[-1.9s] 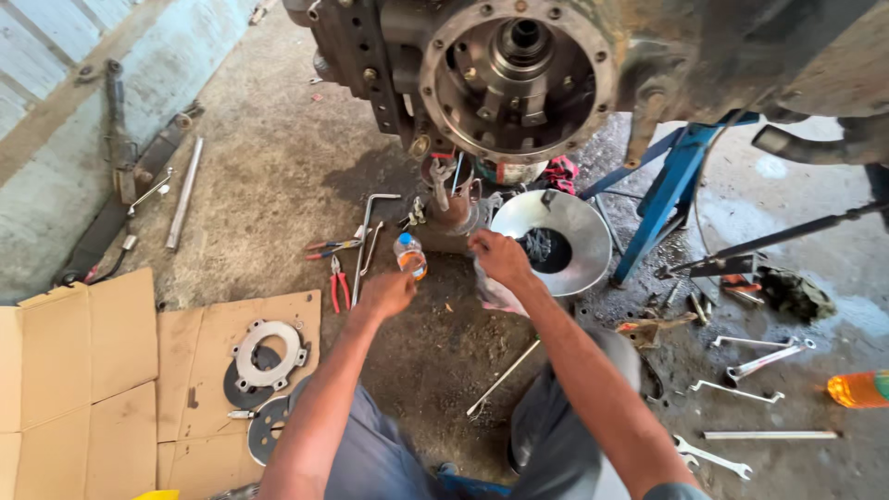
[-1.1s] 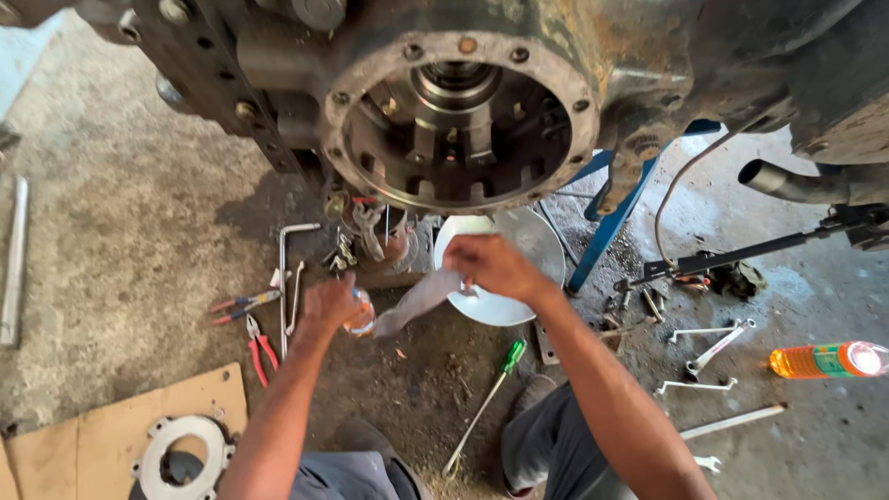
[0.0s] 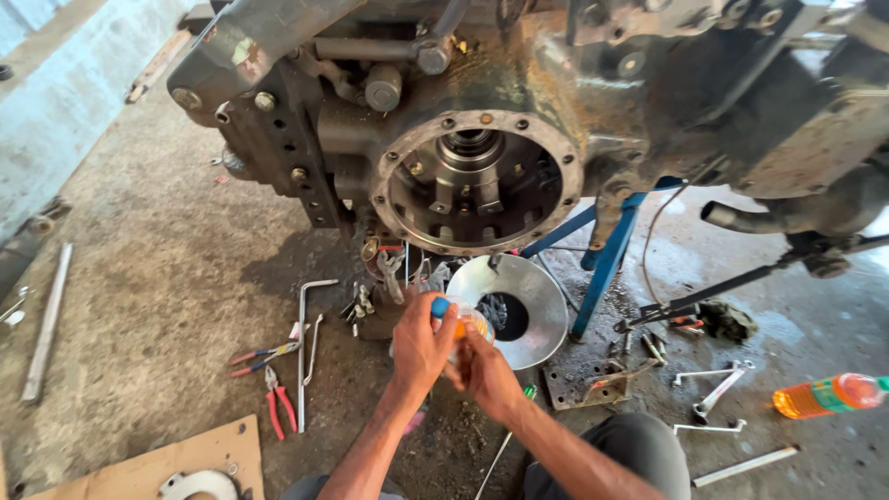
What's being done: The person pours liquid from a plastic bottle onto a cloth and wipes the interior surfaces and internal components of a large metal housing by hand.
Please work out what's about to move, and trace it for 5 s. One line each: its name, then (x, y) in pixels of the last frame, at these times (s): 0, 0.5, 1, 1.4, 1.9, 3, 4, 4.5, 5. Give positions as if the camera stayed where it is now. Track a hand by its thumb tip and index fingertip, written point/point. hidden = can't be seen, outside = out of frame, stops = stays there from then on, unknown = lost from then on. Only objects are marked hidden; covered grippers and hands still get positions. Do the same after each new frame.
clear plastic bottle with blue cap and orange liquid: (465, 329) (561, 287) (555, 205) (564, 203) (605, 212) (471, 289) (478, 289) (490, 275) (486, 242)
patterned grey and pink cloth rag: (417, 410) (452, 393) (389, 334) (421, 340) (434, 325) (427, 316) (423, 332) (421, 335) (443, 335)
left hand: (455, 306)/(443, 298) (469, 276)/(477, 269) (446, 216)/(448, 202) (440, 237)/(412, 204) (443, 238)/(414, 205) (428, 220)/(449, 224) (443, 237)/(450, 235) (442, 236)/(450, 234) (432, 225)/(441, 224)
right hand: (467, 334)/(445, 338) (589, 291)/(562, 278) (523, 222)/(562, 203) (519, 219)/(554, 197) (555, 221)/(600, 202) (492, 250)/(451, 266) (499, 244)/(457, 256) (505, 225)/(461, 241) (501, 193)/(462, 210)

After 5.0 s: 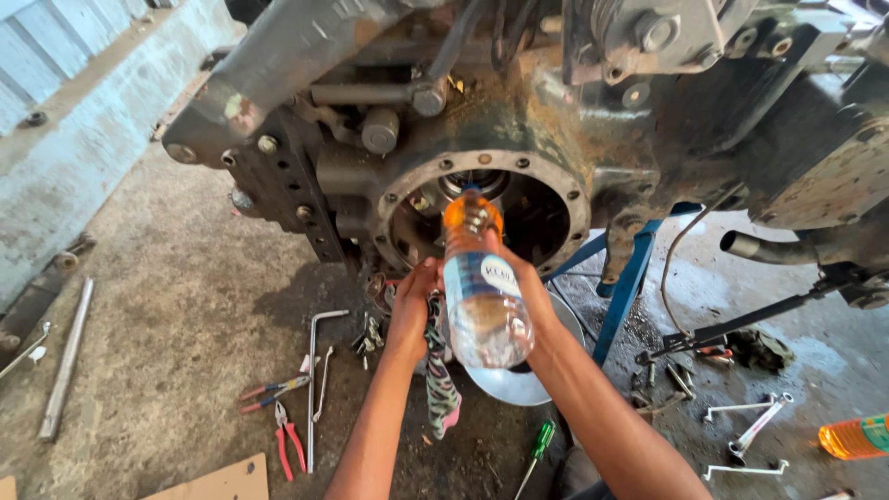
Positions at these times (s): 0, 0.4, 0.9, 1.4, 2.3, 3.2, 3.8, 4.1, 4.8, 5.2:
clear plastic bottle with blue cap and orange liquid: (482, 281) (479, 293) (487, 291) (490, 293) (492, 291) (492, 292) (448, 317) (443, 319) stops
patterned grey and pink cloth rag: (440, 378) (432, 368) (438, 383) (424, 393) (428, 396) (432, 394) (405, 394) (386, 404) (402, 396) (392, 401)
left hand: (426, 263)/(437, 260) (430, 257)/(440, 255) (444, 259)/(457, 271) (455, 264)/(470, 271) (457, 263)/(472, 276) (455, 263)/(472, 273) (417, 284)/(428, 297) (415, 283)/(421, 300) (409, 285)/(404, 319) (405, 284)/(399, 322)
right hand: (493, 233)/(454, 250) (484, 248)/(448, 275) (493, 246)/(464, 259) (498, 248)/(477, 265) (501, 245)/(477, 264) (497, 245)/(475, 266) (445, 269)/(427, 294) (442, 272)/(424, 294) (437, 270)/(416, 289) (434, 269)/(420, 295)

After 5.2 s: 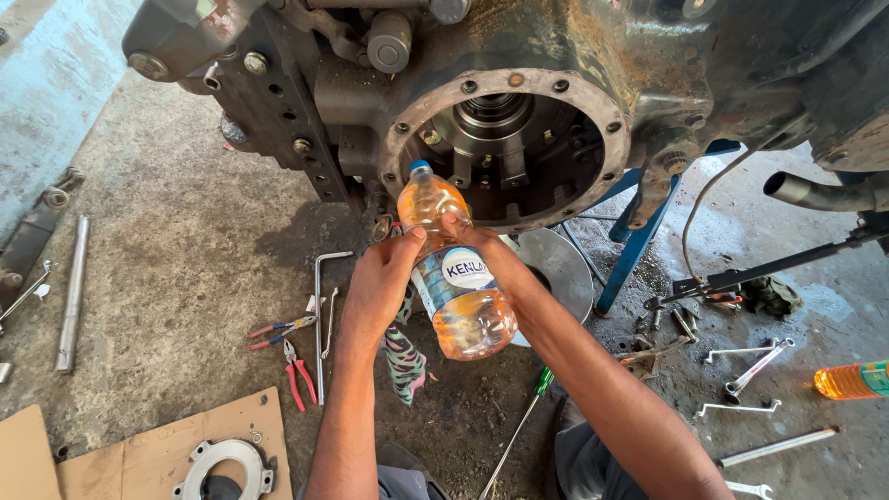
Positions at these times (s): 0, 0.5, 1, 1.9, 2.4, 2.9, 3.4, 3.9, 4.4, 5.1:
clear plastic bottle with blue cap and orange liquid: (454, 267) (452, 268) (464, 259) (554, 259) (557, 257) (559, 257) (562, 258) (562, 259) (532, 257) (504, 292)
patterned grey and pink cloth rag: (403, 356) (407, 356) (399, 360) (480, 354) (467, 358) (480, 354) (475, 356) (477, 358) (461, 346) (458, 343)
left hand: (415, 228)/(409, 271) (415, 227)/(407, 270) (442, 245)/(445, 251) (544, 241)/(534, 212) (546, 239)/(534, 215) (547, 241)/(534, 219) (549, 241)/(534, 218) (549, 241)/(534, 219) (515, 245)/(512, 230) (493, 280)/(493, 263)
right hand: (448, 212)/(431, 242) (449, 213)/(426, 232) (476, 220)/(451, 229) (584, 213)/(540, 223) (584, 211)/(546, 222) (586, 210)/(545, 222) (586, 209)/(546, 218) (586, 212)/(548, 218) (566, 216)/(523, 221) (495, 317)/(511, 257)

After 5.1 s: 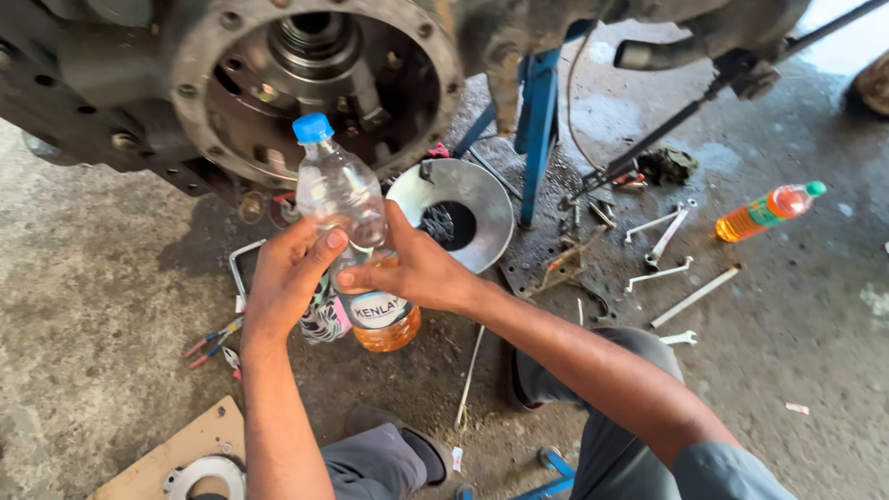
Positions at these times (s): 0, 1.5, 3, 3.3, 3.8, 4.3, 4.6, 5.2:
clear plastic bottle with blue cap and orange liquid: (357, 247) (369, 255) (347, 191) (344, 175) (339, 141) (340, 141) (338, 142) (331, 145)
patterned grey and pink cloth rag: (324, 312) (327, 360) (326, 327) (330, 310) (332, 272) (334, 279) (330, 276) (323, 283)
left hand: (336, 239)/(347, 220) (304, 228)/(346, 223) (316, 184)/(334, 172) (310, 167)/(328, 156) (306, 128)/(319, 121) (307, 128)/(319, 120) (305, 131)/(319, 121) (297, 133)/(309, 127)
right hand: (343, 276)/(358, 210) (367, 205)/(354, 220) (347, 130)/(326, 151) (340, 124)/(325, 140) (335, 90)/(322, 107) (335, 90)/(329, 104) (336, 93)/(327, 106) (329, 96)/(322, 108)

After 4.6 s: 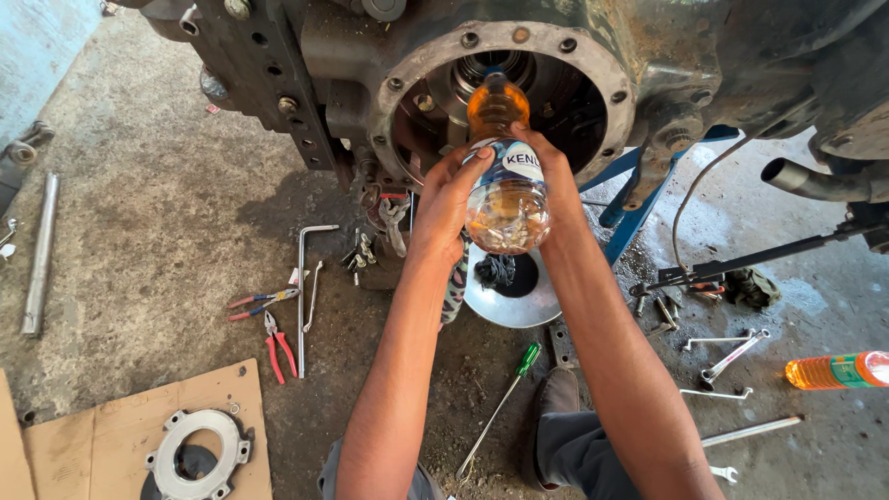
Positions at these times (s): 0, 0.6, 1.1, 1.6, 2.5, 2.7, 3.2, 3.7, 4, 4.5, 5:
clear plastic bottle with blue cap and orange liquid: (504, 169) (497, 170) (495, 170) (494, 170) (493, 172) (493, 172) (492, 172) (494, 173) (496, 174) (493, 180) (487, 191)
patterned grey and pink cloth rag: (454, 289) (444, 293) (448, 298) (446, 300) (444, 295) (444, 290) (443, 295) (444, 297) (444, 297) (441, 309) (439, 323)
left hand: (487, 152)/(492, 145) (479, 152)/(479, 147) (475, 153)/(478, 149) (474, 152)/(479, 148) (474, 153)/(479, 152) (475, 153)/(479, 150) (474, 152)/(480, 151) (473, 155)/(465, 150) (475, 157)/(467, 151) (472, 160)/(480, 155) (465, 176)/(468, 169)
right hand: (520, 125)/(503, 134) (513, 126)/(501, 135) (513, 129)/(498, 137) (513, 127)/(498, 137) (514, 129)/(500, 137) (513, 131)/(497, 139) (513, 131)/(497, 139) (512, 132)/(496, 137) (514, 133)/(498, 139) (513, 135)/(495, 145) (502, 151)/(483, 158)

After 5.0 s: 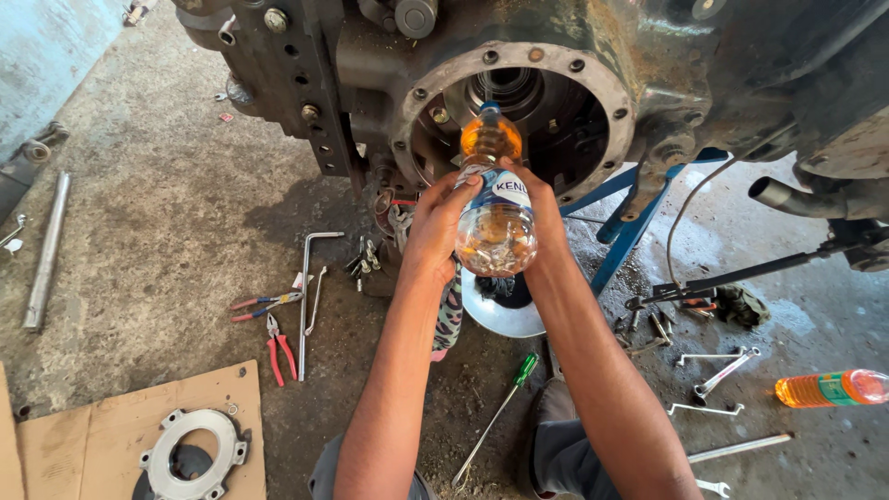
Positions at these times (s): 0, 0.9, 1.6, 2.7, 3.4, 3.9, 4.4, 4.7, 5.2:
clear plastic bottle with blue cap and orange liquid: (495, 194) (524, 266) (515, 277) (516, 239) (500, 226) (477, 243) (454, 261) (434, 278) (434, 303)
patterned grey and pink cloth rag: (447, 314) (434, 397) (458, 380) (443, 333) (444, 340) (432, 346) (447, 359) (451, 358) hidden
left hand: (475, 180)/(477, 175) (513, 301)/(496, 292) (486, 270)/(505, 274) (445, 239)/(468, 249) (452, 246)/(457, 237) (442, 250)/(452, 239) (441, 252)/(457, 245) (429, 263)/(447, 259) (406, 221)/(439, 232)
right hand: (508, 159)/(491, 165) (532, 262)/(533, 237) (513, 241)/(500, 228) (549, 200)/(515, 208) (539, 189)/(514, 188) (511, 207)/(483, 207) (494, 224)/(461, 230) (477, 235)/(440, 240) (447, 256)/(424, 262)

